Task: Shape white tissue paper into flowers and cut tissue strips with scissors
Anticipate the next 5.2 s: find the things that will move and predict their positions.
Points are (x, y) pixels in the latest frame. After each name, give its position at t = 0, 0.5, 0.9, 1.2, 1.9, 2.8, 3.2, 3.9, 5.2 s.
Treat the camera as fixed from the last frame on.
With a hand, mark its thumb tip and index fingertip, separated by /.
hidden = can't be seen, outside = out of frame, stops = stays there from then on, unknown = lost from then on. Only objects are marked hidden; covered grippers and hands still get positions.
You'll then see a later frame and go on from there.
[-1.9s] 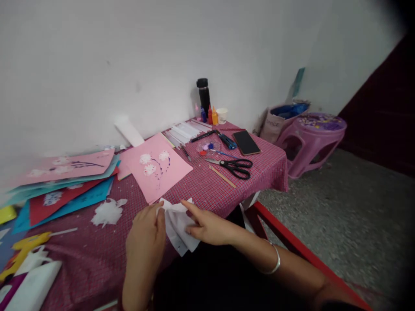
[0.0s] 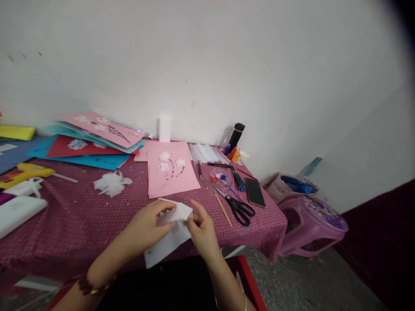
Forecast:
white tissue sheet: (170, 233) (169, 229) (168, 222) (172, 226) (185, 235) (194, 234) (194, 230) (186, 234) (170, 273)
thin translucent tissue sheet: hidden hidden hidden hidden hidden hidden (184, 204) (175, 212) (185, 214)
left hand: (173, 222)/(178, 209) (170, 198)/(170, 203) (169, 192)/(161, 199) (171, 199)/(167, 205) (181, 258)/(182, 250) (166, 219)/(171, 223) (168, 241)/(169, 217) (179, 230)/(174, 240) (158, 247)/(153, 267)
right hand: (185, 220)/(188, 202) (186, 222)/(187, 201) (187, 218)/(190, 197) (189, 213)/(192, 212) (186, 222)/(189, 202) (181, 228)/(184, 224) (190, 221)/(197, 216) (186, 222)/(188, 221) (186, 191)/(185, 196)

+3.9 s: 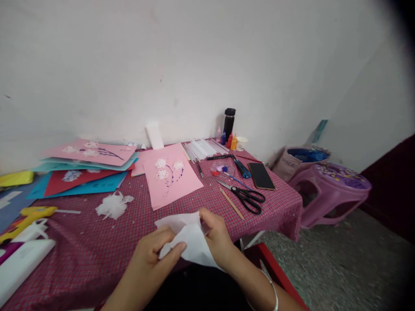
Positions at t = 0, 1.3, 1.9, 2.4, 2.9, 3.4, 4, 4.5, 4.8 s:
white tissue sheet: (192, 244) (182, 289) (145, 279) (137, 280) (157, 257) (158, 259) (161, 237) stops
thin translucent tissue sheet: (176, 222) (191, 219) (190, 215) stops
left hand: (182, 241)/(181, 253) (164, 265)/(164, 286) (147, 250)/(151, 256) (132, 252)/(129, 263) (130, 230)/(123, 217) (155, 237)/(163, 209) (171, 240)/(174, 245) (177, 244)/(177, 255) (178, 244)/(177, 254)
right hand: (189, 230)/(192, 229) (186, 195)/(187, 201) (159, 236)/(158, 240) (163, 234)/(172, 237) (184, 233)/(189, 239) (158, 237)/(163, 236) (177, 230)/(175, 232) (189, 242)/(180, 245) (190, 242)/(181, 246)

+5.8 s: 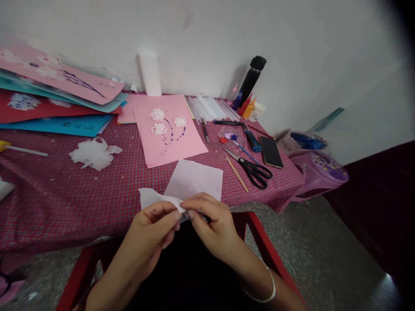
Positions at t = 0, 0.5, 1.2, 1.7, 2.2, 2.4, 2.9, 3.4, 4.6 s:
white tissue sheet: (163, 200) (160, 198) (158, 198) (162, 195) (164, 194) (163, 194) (163, 195) (166, 197) (171, 204)
left hand: (185, 214)/(177, 224) (180, 213)/(179, 220) (178, 204)/(173, 213) (181, 207)/(176, 213) (181, 208)/(178, 213) (180, 208)/(176, 214) (176, 214)/(176, 218) (176, 211)/(175, 220) (178, 218)/(176, 229)
right hand: (192, 211)/(179, 211) (188, 211)/(179, 212) (187, 214)/(170, 206) (190, 211)/(173, 205) (189, 210)/(175, 205) (189, 213)/(174, 206) (184, 214)/(179, 212) (185, 206)/(186, 209) (178, 210)/(189, 208)

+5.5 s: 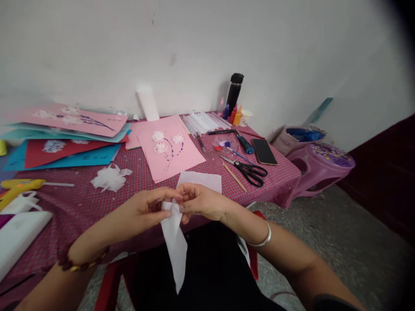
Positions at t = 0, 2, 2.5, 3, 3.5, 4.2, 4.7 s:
white tissue sheet: (174, 239) (140, 207) (174, 201) (175, 199) (174, 202) stops
right hand: (177, 213)/(177, 201) (143, 187)/(146, 170) (188, 224)/(193, 216) (193, 232)/(180, 229) (195, 232)/(183, 220) (194, 240)/(176, 220) (191, 240)/(178, 217)

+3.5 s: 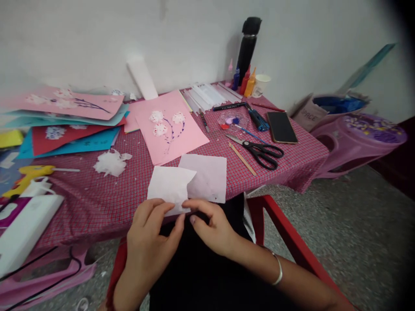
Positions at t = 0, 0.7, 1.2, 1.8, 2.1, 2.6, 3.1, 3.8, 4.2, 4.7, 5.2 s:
white tissue sheet: (170, 188) (170, 192) (170, 191) (173, 192) (173, 192) (170, 192) (171, 191) (170, 193) (171, 193) (173, 198) (171, 213)
left hand: (174, 213)/(173, 209) (168, 214)/(172, 211) (175, 217)/(181, 218) (181, 217)/(186, 217) (180, 219)/(186, 219) (180, 217)/(183, 207) (175, 213)/(181, 213) (179, 220)/(184, 218) (180, 219)/(186, 217) (160, 218)/(168, 215) (174, 205)/(182, 201)
right hand: (193, 219)/(180, 207) (192, 228)/(170, 208) (190, 226)/(174, 204) (192, 218)/(176, 198) (193, 219)/(176, 202) (186, 218)/(182, 214) (191, 223)/(180, 215) (189, 223)/(179, 216) (191, 223)/(181, 216) (191, 223)/(175, 210) (193, 219)/(178, 220)

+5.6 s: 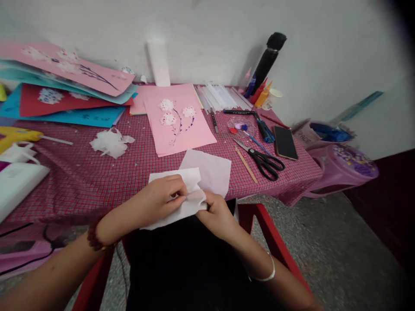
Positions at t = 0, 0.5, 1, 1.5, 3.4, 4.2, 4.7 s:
white tissue sheet: (178, 199) (179, 197) (179, 197) (177, 186) (168, 205) (170, 214) (177, 208)
left hand: (181, 196)/(180, 201) (182, 195)/(179, 199) (182, 194)/(181, 199) (184, 219)/(188, 213) (155, 266)/(171, 263) (177, 232)/(184, 224) unknown
right hand: (196, 208)/(186, 209) (196, 209)/(190, 212) (190, 216)/(188, 221) (192, 216)/(185, 220) (196, 232)/(181, 224) (194, 237)/(184, 231) (197, 233)/(182, 217)

